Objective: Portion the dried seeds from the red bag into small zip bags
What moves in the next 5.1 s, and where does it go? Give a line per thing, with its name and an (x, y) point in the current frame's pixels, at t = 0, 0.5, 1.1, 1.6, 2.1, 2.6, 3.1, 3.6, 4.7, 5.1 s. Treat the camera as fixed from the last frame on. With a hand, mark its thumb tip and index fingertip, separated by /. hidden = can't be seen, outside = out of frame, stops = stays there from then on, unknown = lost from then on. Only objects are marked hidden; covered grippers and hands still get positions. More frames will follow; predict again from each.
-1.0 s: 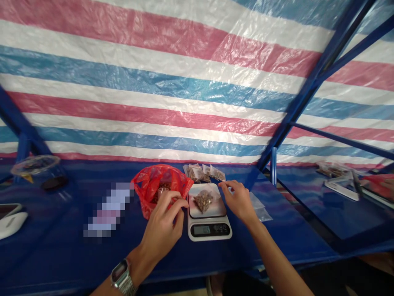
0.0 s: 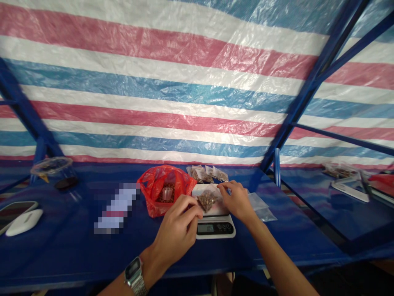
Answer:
small clear zip bag of seeds: (207, 199) (207, 199) (193, 199) (179, 195) (170, 199) (174, 196) (183, 190) (212, 198) stops
left hand: (194, 211)/(202, 220) (189, 210)/(197, 219) (204, 201)/(200, 188) (180, 190)/(188, 186) (175, 198)/(187, 192) (175, 196)/(182, 190) (180, 198)/(180, 182) (188, 204)/(191, 196) stops
right hand: (221, 186)/(218, 187) (219, 187)/(218, 189) (200, 184)/(198, 187) (185, 185)/(181, 182) (177, 186)/(173, 190) (178, 187)/(178, 183) (196, 184)/(197, 186) (232, 188)/(229, 187) (220, 187)/(220, 183) (221, 184)/(220, 182)

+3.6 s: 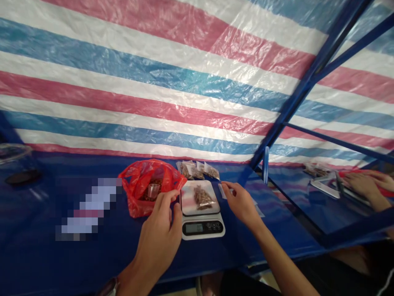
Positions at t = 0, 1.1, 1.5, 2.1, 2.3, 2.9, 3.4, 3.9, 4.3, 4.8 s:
small clear zip bag of seeds: (203, 197) (203, 197) (203, 197) (196, 190) (162, 192) (143, 194) (130, 195) (130, 194) (139, 197) (145, 196)
small clear scoop cup: (153, 190) (153, 190) (153, 190) (153, 190) (153, 190) (159, 183) (156, 190) (156, 192) (160, 183) (156, 186)
left hand: (176, 204)/(180, 195) (173, 201)/(180, 196) (175, 202)/(183, 196) (187, 196)/(185, 188) (176, 185)/(176, 182) unknown
right hand: (223, 185)/(220, 184) (211, 184)/(211, 180) (212, 182)/(211, 179) (200, 184)/(200, 174) (175, 189)/(172, 181) (161, 188)/(155, 175) (165, 192)/(149, 183) (164, 198)/(146, 183) (162, 188)/(153, 171) (157, 192)/(130, 185)

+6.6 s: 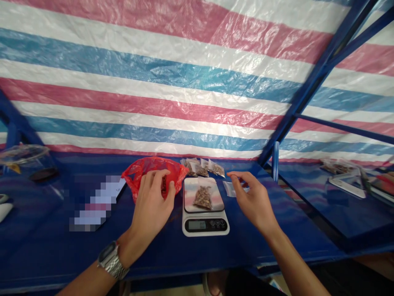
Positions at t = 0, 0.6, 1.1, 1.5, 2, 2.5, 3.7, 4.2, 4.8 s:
small clear zip bag of seeds: (203, 196) (203, 196) (188, 181) (160, 183) (161, 185) (168, 190) (203, 198) (203, 198) (199, 198)
left hand: (170, 182)/(171, 175) (180, 186)/(186, 189) (188, 188)/(188, 180) (167, 184)/(173, 178) (170, 187)/(177, 191) (170, 190)/(172, 182) (181, 193)/(187, 197) (175, 194)/(181, 196) (176, 196)/(181, 196)
right hand: (233, 176)/(227, 175) (215, 180)/(213, 177) (192, 172)/(190, 171) (166, 176)/(159, 172) (166, 180)/(160, 178) (170, 180)/(166, 174) (230, 172)/(225, 169) (215, 173)/(210, 171) (206, 185)/(202, 176)

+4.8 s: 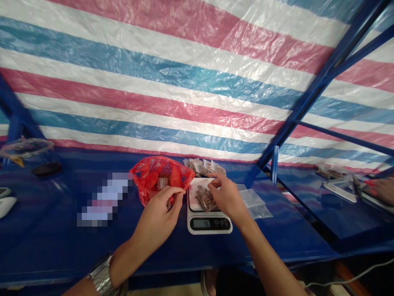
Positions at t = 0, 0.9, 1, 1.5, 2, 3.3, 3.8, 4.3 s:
small clear zip bag of seeds: (206, 197) (137, 192) (137, 192) (139, 189) (154, 186) hidden (142, 190) (154, 186)
small clear scoop cup: (163, 183) (168, 179) (167, 183) (168, 187) (166, 180) (169, 188) (171, 184) (162, 176)
left hand: (184, 195)/(187, 195) (149, 188)/(148, 197) (151, 187)/(151, 196) (151, 180)/(152, 186) (158, 188)/(158, 186) unknown
right hand: (211, 185)/(207, 176) (173, 182)/(164, 176) (174, 186)/(163, 181) (174, 190)/(164, 183) (167, 182)/(154, 176) (174, 189)/(162, 183) (176, 187)/(167, 176) (168, 178)/(150, 172)

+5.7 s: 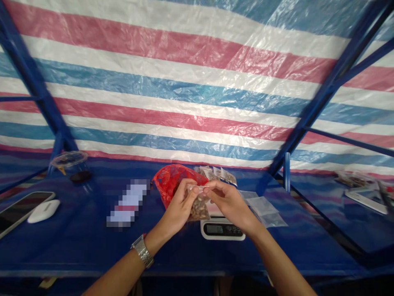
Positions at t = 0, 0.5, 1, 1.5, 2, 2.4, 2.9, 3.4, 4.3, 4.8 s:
small clear zip bag of seeds: (199, 204) (221, 204) (221, 204) (221, 204) (221, 204) (221, 204) (222, 191) (193, 176) (192, 180) (208, 182)
left hand: (197, 185)/(198, 186) (152, 175)/(151, 174) (152, 181)/(150, 183) (173, 172)/(172, 170) (174, 166)/(178, 162) (180, 182)/(185, 177) (204, 197)/(203, 188) (195, 180)/(196, 179) (194, 186)/(190, 180) (199, 196)/(197, 177)
right hand: (205, 188)/(203, 192) (238, 183)/(237, 179) (242, 181)/(242, 177) (232, 181)/(232, 176) (238, 180)/(235, 177) (231, 190)/(230, 190) (223, 189)/(225, 179) (191, 176)/(184, 169) (191, 173)/(185, 170) (217, 176)/(215, 176)

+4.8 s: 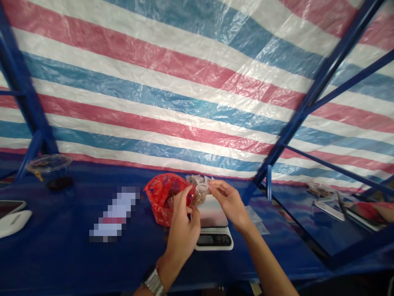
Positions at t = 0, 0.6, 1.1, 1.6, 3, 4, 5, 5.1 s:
small clear zip bag of seeds: (202, 192) (215, 210) (215, 210) (215, 210) (206, 211) (209, 210) (202, 208) (203, 212)
left hand: (193, 206)/(191, 187) (174, 205)/(178, 197) (182, 206)/(185, 196) (182, 204)/(188, 200) (209, 200)/(208, 204) (210, 198)/(209, 198) (203, 199)/(202, 200) (204, 201)/(202, 202)
right hand: (211, 187)/(209, 186) (224, 190)/(220, 188) (226, 191)/(222, 192) (222, 193)/(221, 193) (214, 198)/(211, 203) (216, 197)/(212, 198) (205, 199)/(201, 199) (206, 200)/(203, 200)

